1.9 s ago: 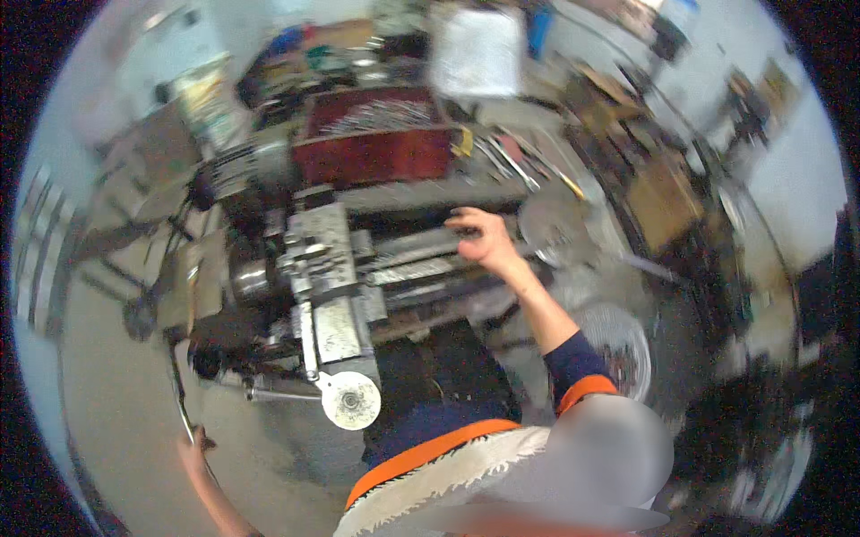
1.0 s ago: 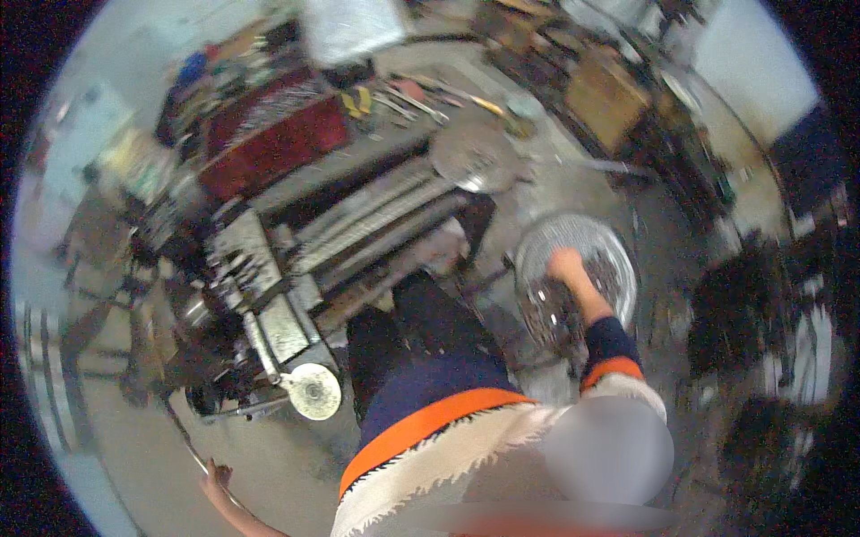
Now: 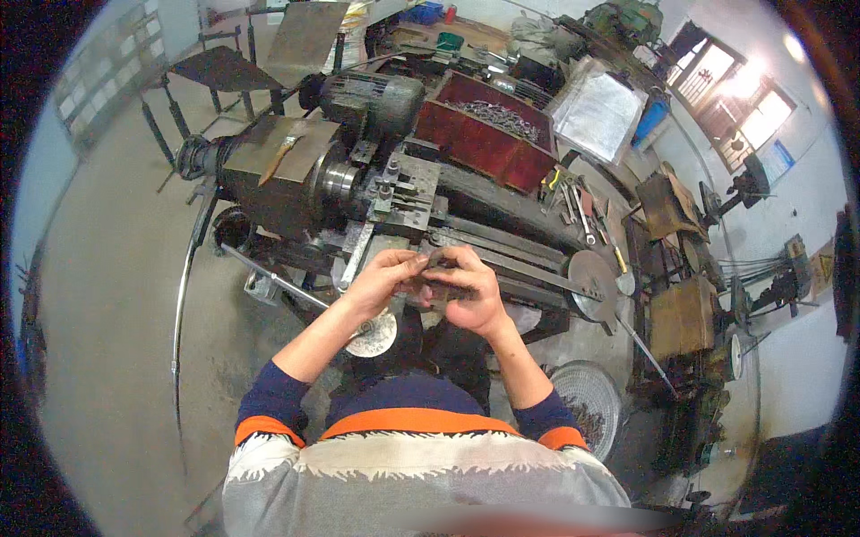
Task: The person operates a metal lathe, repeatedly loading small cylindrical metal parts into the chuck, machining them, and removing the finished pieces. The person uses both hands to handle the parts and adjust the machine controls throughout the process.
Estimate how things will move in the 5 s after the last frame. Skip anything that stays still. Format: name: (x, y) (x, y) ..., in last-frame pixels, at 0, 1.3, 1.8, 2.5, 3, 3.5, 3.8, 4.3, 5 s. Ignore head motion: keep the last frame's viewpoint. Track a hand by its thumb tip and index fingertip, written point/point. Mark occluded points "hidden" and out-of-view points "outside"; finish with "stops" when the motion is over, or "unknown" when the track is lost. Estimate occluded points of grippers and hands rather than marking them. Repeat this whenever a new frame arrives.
long curved metal clamping lever: (183, 289) (183, 289) (176, 303) (147, 273) (153, 254) stops
metal feed lever with grey disc: (646, 352) (646, 352) (646, 352) (646, 352) (646, 352) (646, 352) (645, 349) (632, 363) (616, 382)
small cylindrical metal part: (427, 263) (366, 188) (369, 183) (370, 186) (370, 185) (361, 188) stops
left hand: (423, 257)/(432, 275) (166, 328)/(158, 315) (186, 338)/(178, 334) (142, 298)/(142, 295) (156, 268)/(153, 254) (243, 286)/(242, 279) (232, 290)/(226, 281) (230, 238)/(228, 246) (233, 243)/(228, 241)
right hand: (438, 298)/(431, 273) (376, 201)/(372, 195) (376, 199)/(370, 190) (375, 197)/(376, 188) (387, 201)/(375, 184) (558, 294)/(556, 277) (615, 329)/(624, 314) (620, 360)/(627, 358) (610, 374)/(616, 377)

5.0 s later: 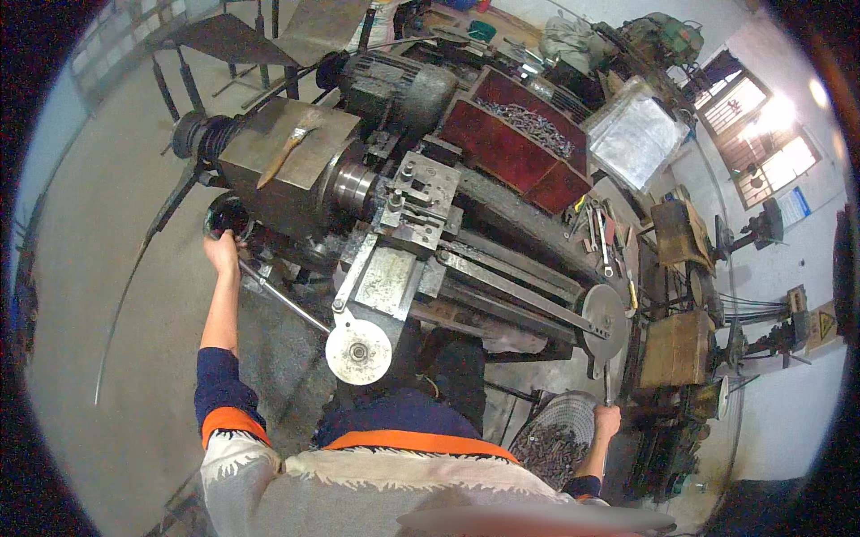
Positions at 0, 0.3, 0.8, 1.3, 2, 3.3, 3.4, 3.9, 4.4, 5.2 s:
long curved metal clamping lever: (146, 244) (146, 244) (146, 244) (146, 244) (146, 244) (146, 244) (146, 244) (136, 260) (149, 287) (163, 291)
chrome feed lever with white disc: (275, 293) (277, 291) (277, 286) (252, 348) (252, 343) (262, 360) stops
metal feed lever with grey disc: (607, 416) (605, 416) (626, 403) (611, 416) (624, 406) (639, 401) stops
small cylindrical metal part: (376, 195) (376, 195) (376, 195) (376, 195) (376, 195) (376, 195) (376, 195) (382, 188) (373, 181) (349, 220)
left hand: (228, 230)/(223, 226) (229, 228)/(224, 226) (226, 234)/(221, 232) (192, 330)/(184, 331) (189, 329)/(180, 327) (250, 278)/(245, 268) (250, 279)/(244, 270) (123, 255)/(118, 252) (140, 301)/(143, 319) (266, 234)/(281, 244)
right hand: (602, 408)/(608, 411) (600, 410)/(607, 411) (616, 394)/(624, 398) (606, 407)/(611, 412) (619, 396)/(624, 401) (595, 378)/(600, 371) (597, 349)/(603, 338) (395, 192)/(391, 182) (376, 191)/(379, 183) (384, 262)/(355, 234)

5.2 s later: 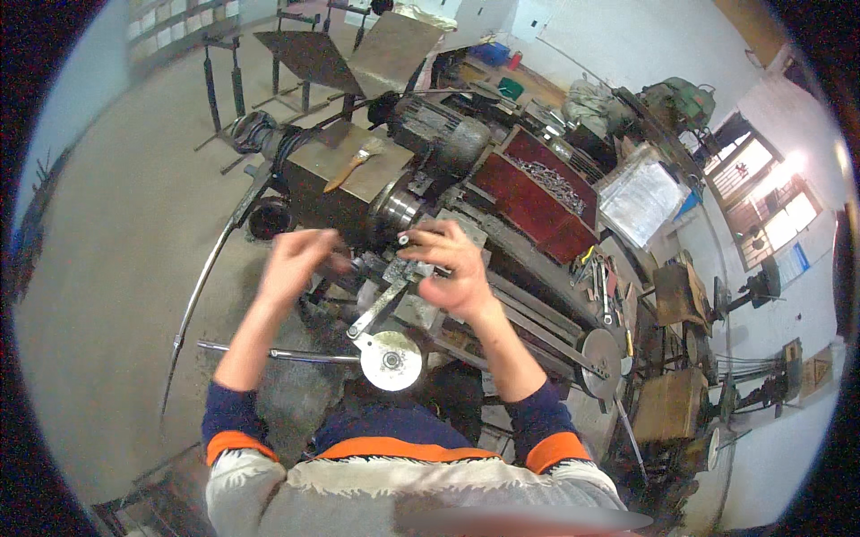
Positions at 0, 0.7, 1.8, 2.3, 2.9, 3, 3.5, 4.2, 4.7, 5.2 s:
long curved metal clamping lever: (206, 271) (206, 271) (163, 259) (185, 227) stops
chrome feed lever with white disc: (282, 354) (282, 354) (282, 354) (282, 354) (282, 354) (282, 354) (281, 356) (281, 337) (280, 335) (303, 305)
metal feed lever with grey disc: (632, 440) (632, 440) (632, 440) (632, 440) (632, 440) (635, 437) (619, 439) (600, 446) (613, 444) (624, 431)
small cylindrical metal part: (403, 239) (415, 270) (420, 219) stops
left hand: (327, 237)/(336, 250) (417, 269)/(410, 285) (153, 286)/(151, 285) (221, 239)/(216, 231) (258, 279)/(260, 269) (245, 286)/(245, 274) (208, 317)/(207, 318) (207, 284)/(207, 282) (203, 294)/(203, 290) (255, 239)/(248, 236)
right hand: (428, 279)/(409, 251) (431, 299)/(415, 282) (422, 231)/(428, 226) (494, 248)/(488, 230) (608, 384)/(610, 374) (611, 396)/(619, 387) (609, 433)/(616, 431) (593, 443)/(599, 443) (601, 436)/(611, 436) (612, 425)/(620, 428)

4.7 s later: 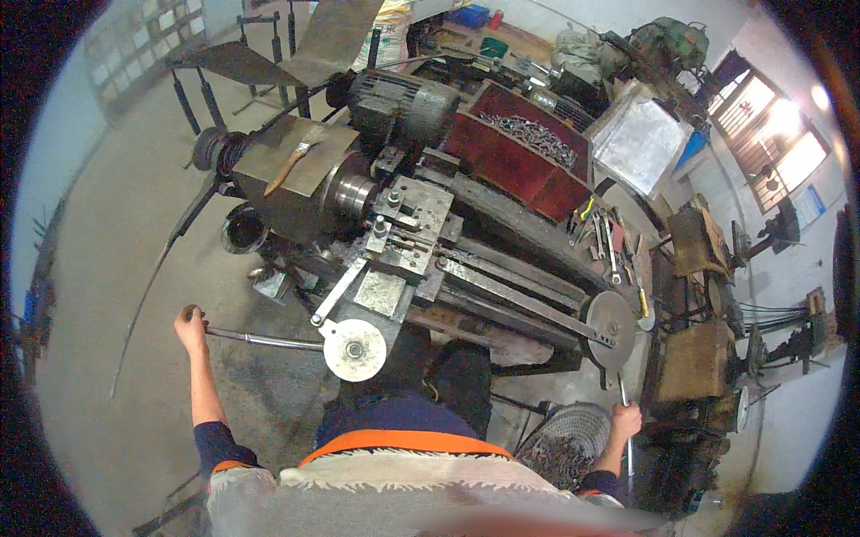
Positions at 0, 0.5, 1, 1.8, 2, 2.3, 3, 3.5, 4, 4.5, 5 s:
long curved metal clamping lever: (165, 251) (165, 251) (165, 251) (165, 251) (165, 251) (165, 251) (165, 251) (156, 265) (188, 291) (191, 258) (197, 245)
chrome feed lever with white disc: (259, 338) (277, 306) (285, 294) (285, 299) (278, 292) stops
metal feed lever with grey disc: (628, 420) (641, 404) (617, 426) (648, 394) (650, 406) stops
small cylindrical metal part: (376, 201) (376, 201) (376, 201) (376, 201) (376, 201) (376, 201) (376, 201) (363, 203) (371, 201) (468, 249) hidden
left hand: (195, 309)/(196, 305) (235, 247)/(229, 245) (245, 233)/(239, 230) (245, 240)/(241, 236) (222, 251)/(224, 249) (260, 285)/(252, 283) (265, 290)/(261, 285) (149, 269)/(147, 280) (197, 306)/(181, 311) (200, 271)/(199, 273) (200, 268)/(197, 272)
right hand: (619, 407)/(629, 406) (631, 393)/(641, 395) (614, 413)/(620, 419) (640, 384)/(648, 384) (621, 398)/(639, 392) (594, 409)/(607, 402) (594, 328)/(601, 312) (377, 214)/(378, 206) (395, 230)/(384, 211) (473, 295)/(466, 259) (518, 208)/(521, 175)

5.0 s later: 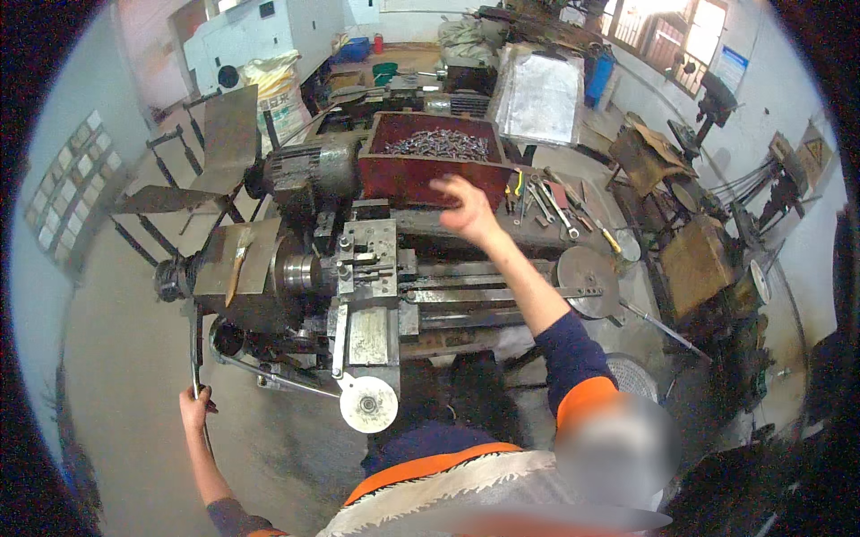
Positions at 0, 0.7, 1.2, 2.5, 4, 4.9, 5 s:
long curved metal clamping lever: (196, 369) (194, 363) (193, 360) (196, 426) (189, 410) (190, 423) (166, 415)
small cylindrical metal part: hidden (628, 386) hidden (427, 386) (323, 270) (335, 265) (334, 266)
left hand: (207, 388)/(206, 392) (199, 387)/(202, 391) (198, 381)/(197, 385) (427, 388)/(414, 392) (200, 411)/(192, 395) (192, 450)/(191, 447) (168, 438)/(167, 437)
right hand: (449, 217)/(437, 188) (620, 390)/(623, 387) (594, 390)/(600, 390) (441, 412)/(429, 397) (349, 285)/(342, 276) (348, 276)/(343, 268) (348, 275)/(344, 267)

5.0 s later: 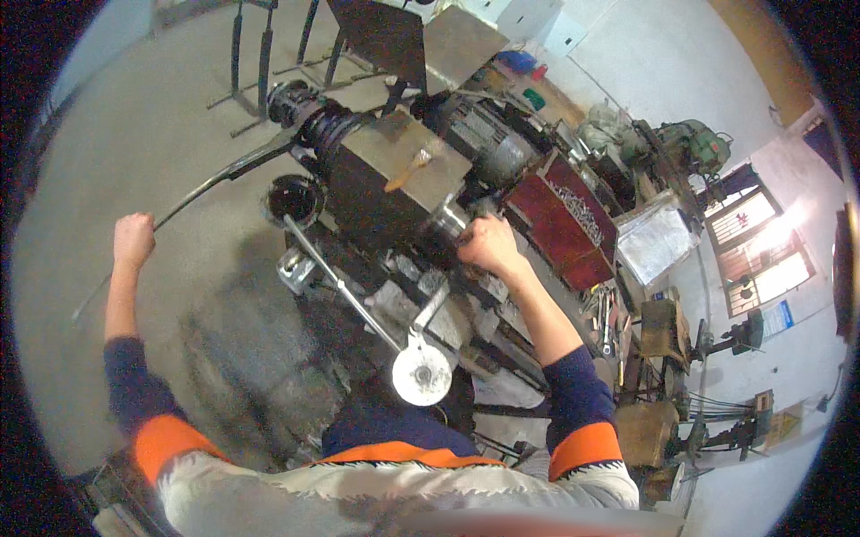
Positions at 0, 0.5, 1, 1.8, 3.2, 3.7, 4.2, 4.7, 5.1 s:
long curved metal clamping lever: (172, 213) (190, 186) (212, 183) stops
chrome feed lever with white disc: (341, 286) (341, 286) (341, 286) (338, 291) (313, 285) (273, 337) (272, 329) (257, 343) (259, 353)
metal feed lever with grey disc: (612, 465) (612, 465) (612, 465) (602, 466) (599, 471) (582, 480) (581, 478) (608, 461) (606, 468)
left hand: (146, 235)/(146, 233) (193, 203)/(192, 189) (276, 255)/(279, 252) (291, 205)/(283, 210) (274, 220)/(268, 214) (217, 299)/(207, 297) (218, 289)/(211, 286) (204, 313)/(198, 314) (241, 255)/(237, 249)
right hand: (469, 250)/(468, 240) (469, 253)/(467, 241) (574, 359)/(576, 342) (590, 458)/(596, 456) (591, 459)/(596, 464) (577, 473)/(580, 479) (578, 472)/(579, 479) (603, 454)/(606, 458) (591, 458)/(607, 458)

